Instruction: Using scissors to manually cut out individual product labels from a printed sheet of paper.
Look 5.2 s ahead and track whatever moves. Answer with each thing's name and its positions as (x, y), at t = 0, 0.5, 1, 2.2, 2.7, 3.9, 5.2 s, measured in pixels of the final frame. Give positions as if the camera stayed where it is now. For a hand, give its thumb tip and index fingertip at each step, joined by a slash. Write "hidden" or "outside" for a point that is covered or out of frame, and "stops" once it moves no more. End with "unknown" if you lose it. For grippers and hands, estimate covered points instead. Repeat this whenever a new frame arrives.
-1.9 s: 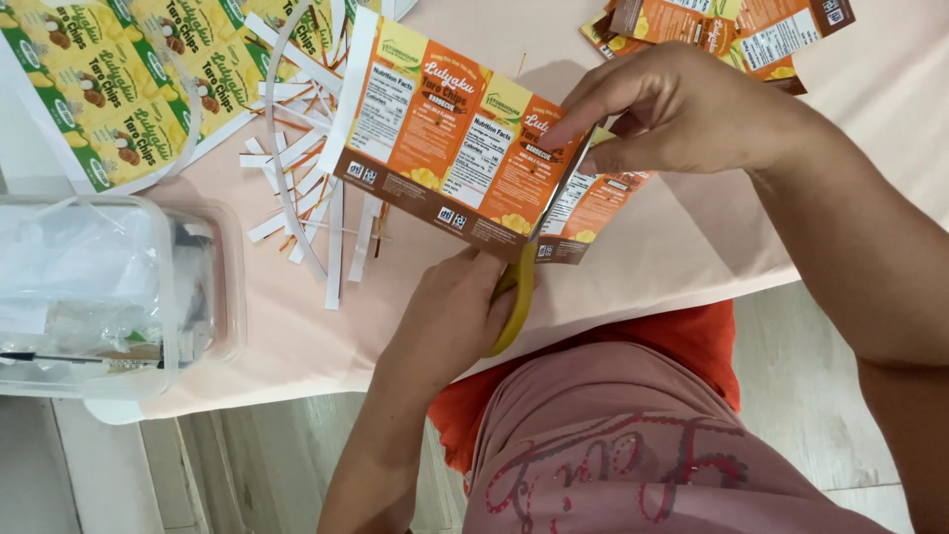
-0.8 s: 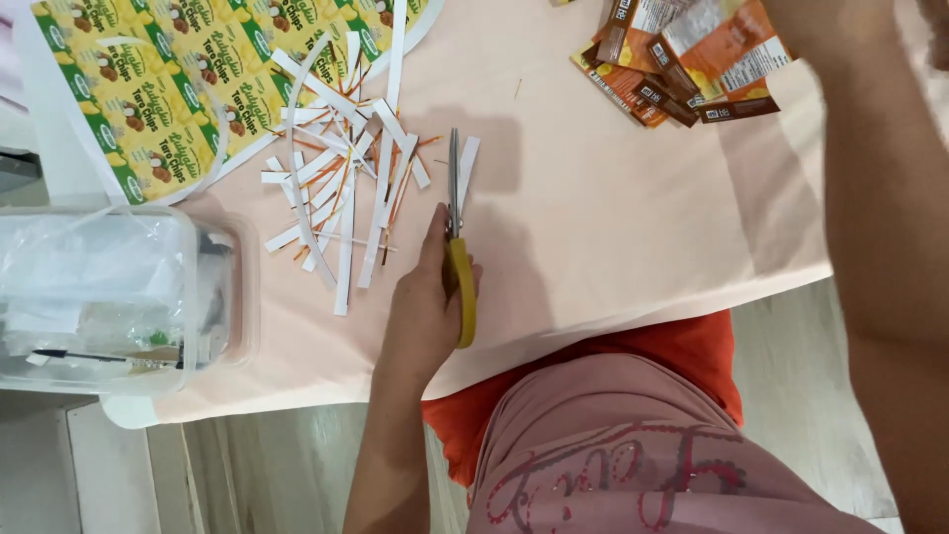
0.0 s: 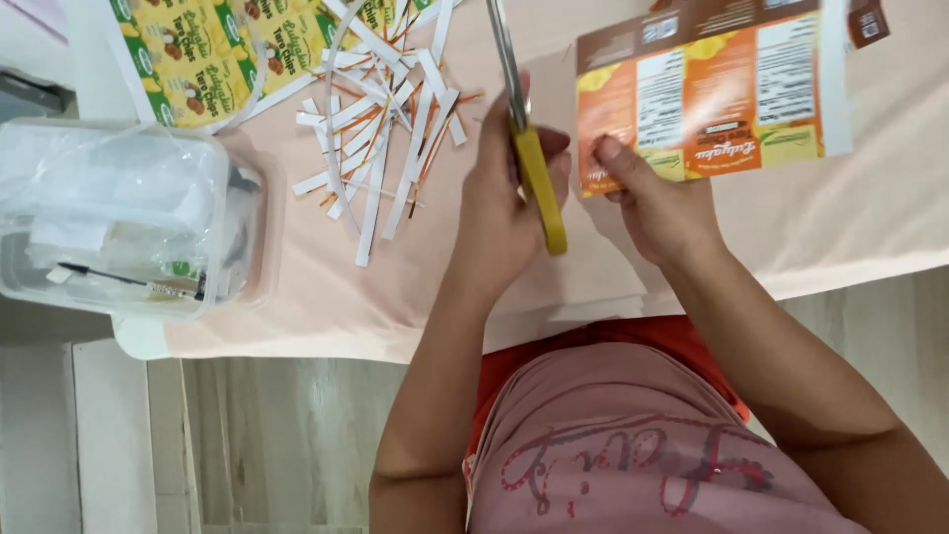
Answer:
yellow-handled scissors: (522, 119) (584, 204) (583, 209) (563, 215) (560, 197) (553, 186) (467, 126)
orange label sheet with white margin: (709, 96) (774, 85) (766, 93) (738, 88) (710, 106) (693, 124) (637, 57)
left hand: (566, 162)/(532, 94) (606, 255)/(568, 171) (605, 262)/(569, 177) (591, 266)/(555, 197) (591, 244)/(546, 175) (592, 238)/(544, 165) (499, 152)/(499, 135)
right hand: (605, 145)/(620, 137) (635, 108)/(651, 82) (630, 117)/(646, 98) (601, 115)/(618, 99) (578, 142)/(604, 124) (548, 154)/(583, 125) (565, 147)/(577, 119)

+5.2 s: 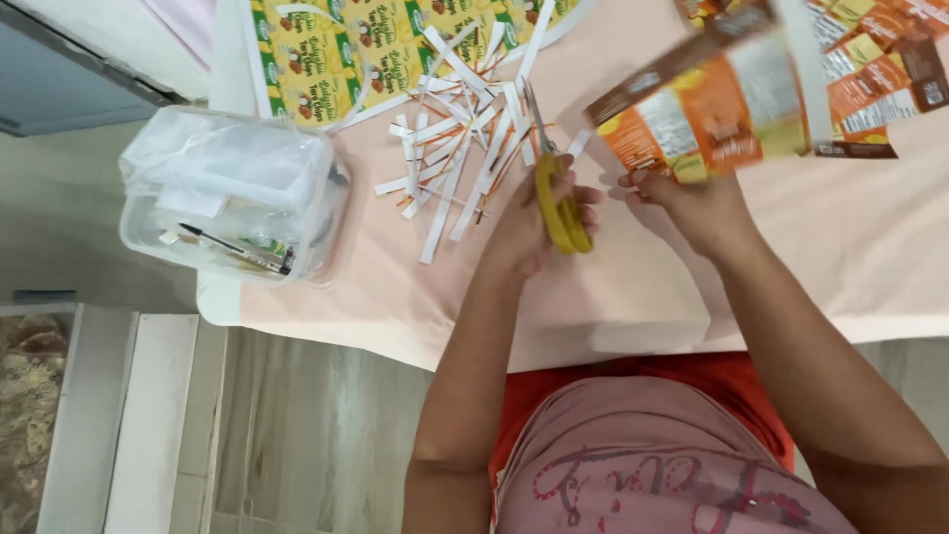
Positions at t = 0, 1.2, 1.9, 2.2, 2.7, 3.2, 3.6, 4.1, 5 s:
yellow-handled scissors: (544, 148) (625, 219) (626, 208) (624, 210) (629, 214) (627, 210) (630, 212) (626, 222) (615, 240)
orange label sheet with white margin: (709, 101) (681, 71) (666, 100) (670, 99) (677, 92) (652, 121) (655, 121) (637, 146) (649, 136)
left hand: (572, 173)/(570, 161) (647, 263)/(619, 204) (644, 252)/(615, 185) (638, 252)/(613, 188) (640, 256)/(627, 199) (650, 243)/(621, 206) (648, 241)/(622, 210) (634, 245)/(621, 239) (587, 288)/(617, 210)
right hand: (632, 175)/(645, 152) (723, 106)/(734, 85) (698, 138)/(709, 118) (696, 140)/(705, 123) (693, 145)/(709, 122) (657, 163)/(685, 144) (659, 163)/(684, 144) (638, 199)/(676, 145) (723, 136)/(713, 98)

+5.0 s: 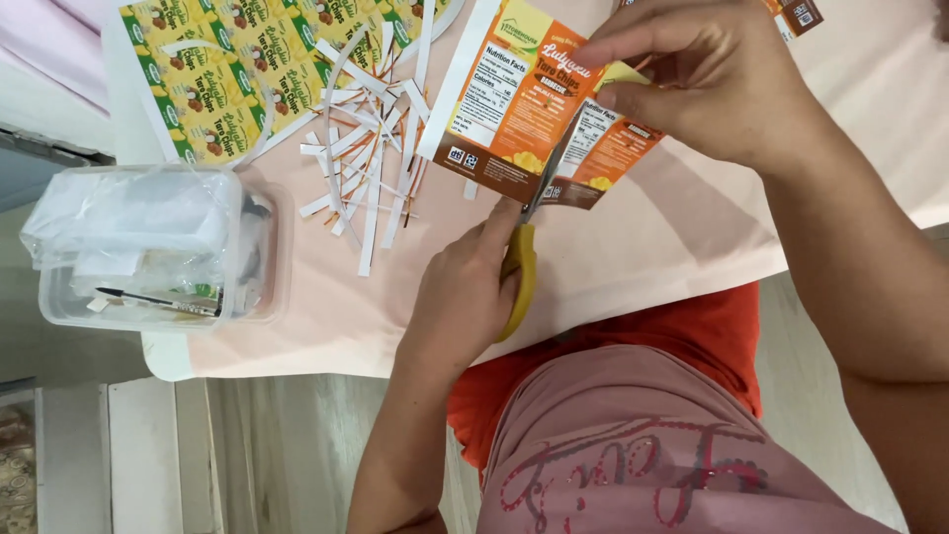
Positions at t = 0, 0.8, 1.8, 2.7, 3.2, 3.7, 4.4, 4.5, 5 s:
yellow-handled scissors: (528, 215) (529, 206) (539, 209) (536, 207) (412, 167) (412, 160) (536, 168) (539, 175) (543, 173)
orange label sheet with white margin: (526, 107) (543, 74) (518, 118) (512, 129) (499, 117) (506, 128) (630, 76) (641, 68) (643, 70)
orange taro chips label: (608, 148) (625, 141) (628, 176) (613, 182) (560, 188) (679, 22) hidden hidden hidden
left hand: (513, 268)/(522, 185) (519, 264)/(507, 167) (511, 260)/(523, 223) (507, 255)/(516, 220) (467, 172)/(430, 154) (468, 177)/(433, 145) (561, 201)/(525, 143) (565, 211)/(523, 152) (564, 214)/(525, 151)
right hand: (595, 94)/(574, 58) (618, 78)/(611, 21) (599, 130)/(584, 76) (590, 135)/(572, 84) (570, 130)/(562, 87) (660, 4)/outside (597, 87)/(601, 65) (603, 76)/(612, 49) (602, 82)/(616, 51)

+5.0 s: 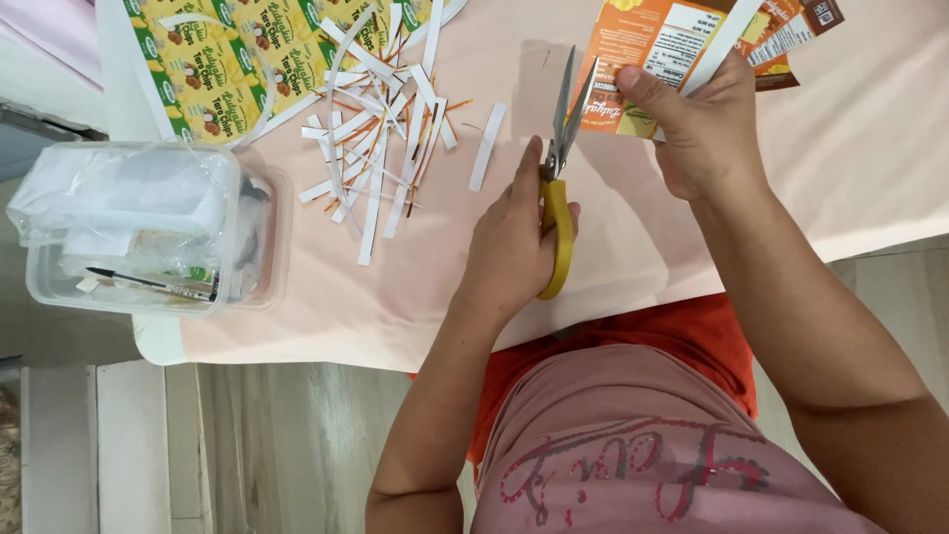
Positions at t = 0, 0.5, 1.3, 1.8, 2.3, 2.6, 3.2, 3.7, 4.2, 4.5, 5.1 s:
yellow-handled scissors: (553, 166) (554, 166) (556, 167) (550, 162) (549, 164) (548, 157) (545, 159) (451, 127) (511, 105) (516, 120) (565, 169)
orange label sheet with white margin: (663, 62) (660, 62) (662, 54) (637, 76) (634, 78) (610, 100) (601, 105) (577, 123) (589, 105) (600, 62) (655, 44)
left hand: (573, 209)/(535, 143) (574, 209)/(538, 143) (569, 211)/(544, 150) (572, 205)/(534, 140) (569, 204)/(538, 144) (575, 199)/(532, 136) (569, 194)/(531, 139) (487, 145)/(477, 137) (542, 147)/(510, 102) (572, 139)/(530, 119) (584, 217)/(552, 154)
right hand: (620, 73)/(636, 41) (618, 75)/(633, 41) (619, 77)/(633, 41) (592, 109)/(603, 61) (587, 112)/(596, 68) (561, 138)/(581, 101) (548, 147)/(571, 107) (596, 140)/(604, 95) (615, 83)/(635, 39) (576, 113)/(574, 114) (617, 75)/(611, 62)

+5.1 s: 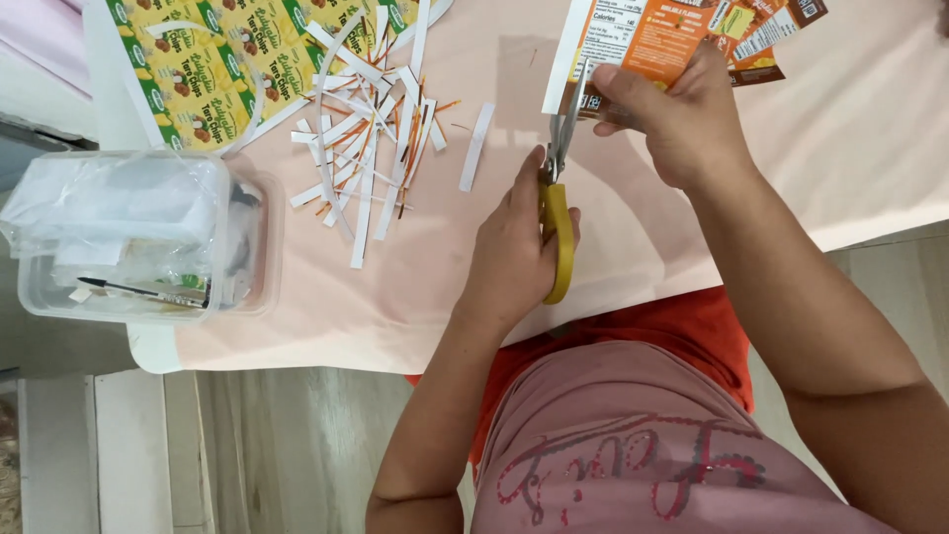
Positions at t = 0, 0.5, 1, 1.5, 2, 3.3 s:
orange label sheet with white margin: (638, 42) (632, 48) (630, 45) (628, 43) (608, 60) (585, 91)
left hand: (574, 215)/(540, 153) (567, 212)/(535, 149) (566, 212)/(533, 150) (559, 212)/(538, 153) (563, 205)/(535, 144) (561, 198)/(545, 142)
right hand: (601, 73)/(595, 60) (597, 81)/(595, 70) (598, 81)/(591, 70) (596, 82)/(589, 69) (576, 109)/(575, 103) (559, 132)/(553, 127)

